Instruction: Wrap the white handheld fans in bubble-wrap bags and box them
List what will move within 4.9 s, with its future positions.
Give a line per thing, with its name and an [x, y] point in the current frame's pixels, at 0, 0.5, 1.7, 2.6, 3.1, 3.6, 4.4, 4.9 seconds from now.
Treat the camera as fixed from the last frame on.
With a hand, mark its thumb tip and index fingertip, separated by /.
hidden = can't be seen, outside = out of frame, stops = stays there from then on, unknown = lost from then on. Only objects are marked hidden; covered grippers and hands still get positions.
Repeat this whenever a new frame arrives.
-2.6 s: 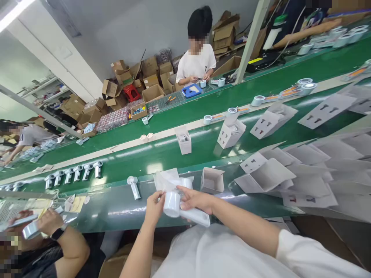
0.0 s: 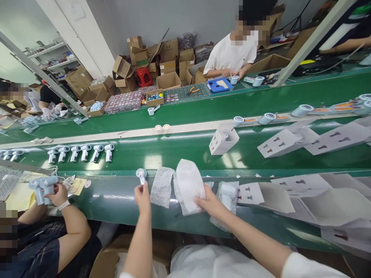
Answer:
white handheld fan: [142, 178] [184, 183] [244, 232] [294, 259] [263, 201] [267, 198] [258, 194] hidden
bubble-wrap bag: [192, 191] [192, 185] [212, 195] [303, 264] [267, 203] [274, 199] [264, 196] hidden
small white product box: [261, 195] [261, 195] [261, 195] [261, 195] [281, 184] [272, 188] [259, 192] [189, 140]
left hand: [153, 186]/[152, 193] [183, 196]/[183, 198] [220, 227]/[230, 227] outside/[289, 261] [275, 203]/[258, 197] [288, 193]/[265, 188] [277, 222]/[267, 215] [153, 183]/[152, 191]

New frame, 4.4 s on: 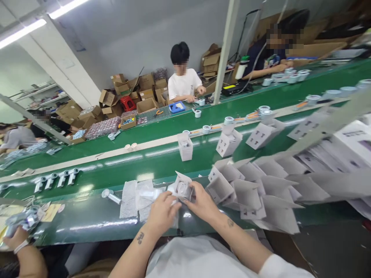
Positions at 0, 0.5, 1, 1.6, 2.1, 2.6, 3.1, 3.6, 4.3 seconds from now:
white handheld fan: [111, 196] [109, 197] [122, 198] [135, 226] [137, 228] [148, 238] [155, 237] [166, 224] [188, 195]
bubble-wrap bag: [129, 199] [129, 199] [129, 199] [128, 200] [116, 210] [129, 217] [136, 223] [172, 214] [185, 192]
small white product box: [184, 188] [150, 155] [156, 152] stops
left hand: [175, 203]/[175, 201] [114, 195]/[112, 201] [119, 201]/[123, 203] [124, 217]/[128, 217] [112, 228]/[115, 227] [123, 245]/[127, 240] [133, 231]/[136, 234] [159, 218]/[161, 220] [173, 182]/[173, 188]
right hand: [186, 200]/[187, 186] [146, 160]/[146, 149] unknown

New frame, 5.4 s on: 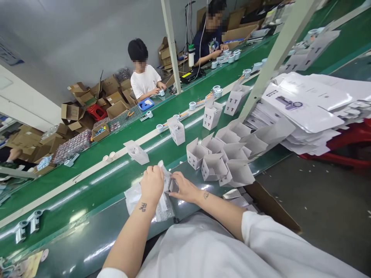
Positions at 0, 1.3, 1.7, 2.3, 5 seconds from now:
white handheld fan: [164, 205] [164, 205] [164, 205] [162, 192] hidden
bubble-wrap bag: [164, 208] [164, 208] [164, 208] [162, 194] hidden
small white product box: [170, 183] [122, 171] [120, 169] [118, 167] [118, 167]
small white product box: [214, 168] [209, 170] [179, 174] [177, 178] [75, 183]
left hand: [162, 171]/[160, 175] [125, 176]/[126, 178] unknown
right hand: [172, 194]/[171, 178] [211, 178]/[207, 179] [180, 182]/[178, 183] [183, 188]/[177, 177] [190, 177]/[195, 176]

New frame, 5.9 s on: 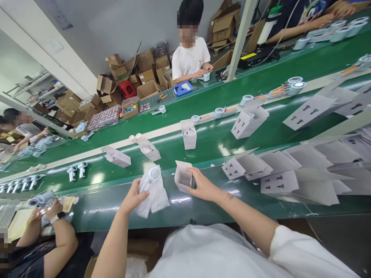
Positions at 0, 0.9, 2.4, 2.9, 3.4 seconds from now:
bubble-wrapped white fan: [149, 181] [184, 187] hidden [121, 156] [121, 156]
small white product box: [118, 157] [118, 157] [106, 162] [123, 160] [123, 160]
small white product box: [184, 178] [180, 183] hidden [150, 155] [150, 155]
bubble-wrap bag: [159, 197] [159, 197] [159, 197] [159, 197] [153, 188]
left hand: [147, 192]/[144, 181] [187, 199]/[187, 184] [100, 168]/[104, 167] [92, 166]/[94, 165] [130, 189]/[134, 189]
right hand: [189, 188]/[185, 171] [187, 196]/[182, 182] unknown

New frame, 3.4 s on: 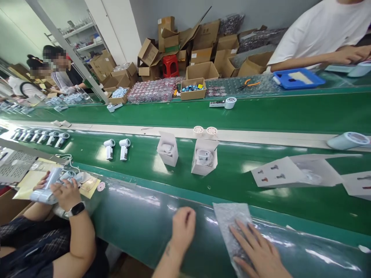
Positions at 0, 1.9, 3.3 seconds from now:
bubble-wrap bag: [237, 232] outside outside
left hand: [192, 213]/[196, 214] outside outside
right hand: [234, 253]/[227, 229] outside outside

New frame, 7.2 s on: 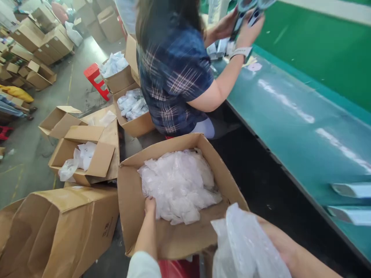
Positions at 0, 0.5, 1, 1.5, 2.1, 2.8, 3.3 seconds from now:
bunch of bubble-wrap bags: [246, 246] [215, 223] [213, 220] [212, 211] [249, 248] hidden outside
right hand: [242, 231]/[232, 217] [217, 217]/[213, 212] [206, 194]/[202, 187] [210, 206]/[212, 204] [255, 237]/[247, 233] unknown

